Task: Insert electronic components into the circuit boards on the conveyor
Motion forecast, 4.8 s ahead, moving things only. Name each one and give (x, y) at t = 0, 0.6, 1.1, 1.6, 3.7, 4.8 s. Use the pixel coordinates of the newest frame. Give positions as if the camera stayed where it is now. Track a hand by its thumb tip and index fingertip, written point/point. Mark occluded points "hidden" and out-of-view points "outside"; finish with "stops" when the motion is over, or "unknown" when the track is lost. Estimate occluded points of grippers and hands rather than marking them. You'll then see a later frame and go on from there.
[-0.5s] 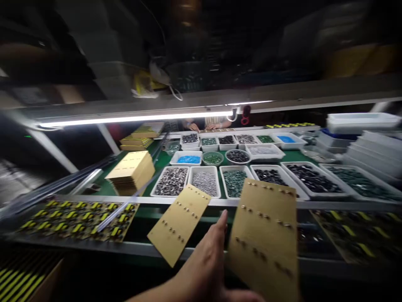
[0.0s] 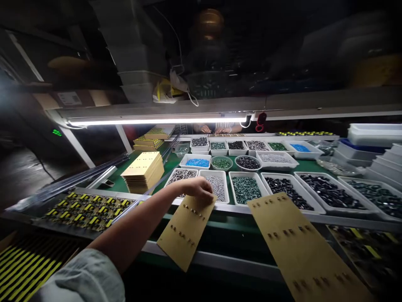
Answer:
tan circuit board: hidden (279, 243) (264, 242) (265, 240) (260, 237) (260, 237)
white tray of small gray-black components: (215, 185) (215, 185) (215, 185) (215, 185) hidden outside
left hand: (213, 199)/(208, 198) (178, 206)/(175, 213) (171, 208)/(173, 210) (171, 208)/(176, 211) unknown

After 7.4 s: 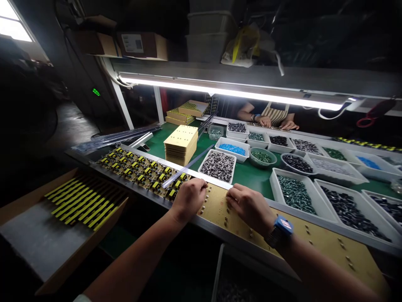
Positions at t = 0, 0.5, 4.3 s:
right hand: (229, 195)/(230, 202) (229, 197)/(231, 207) (226, 206)/(227, 213)

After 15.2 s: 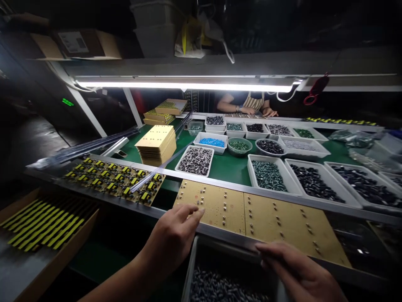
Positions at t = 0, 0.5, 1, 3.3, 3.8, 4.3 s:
left hand: (194, 221)/(208, 212) outside/(248, 301) outside (218, 191)/(222, 195) (218, 193)/(222, 196) (222, 195)/(223, 197)
right hand: (264, 258)/(256, 249) (250, 197)/(250, 202) (250, 197)/(253, 205) unknown

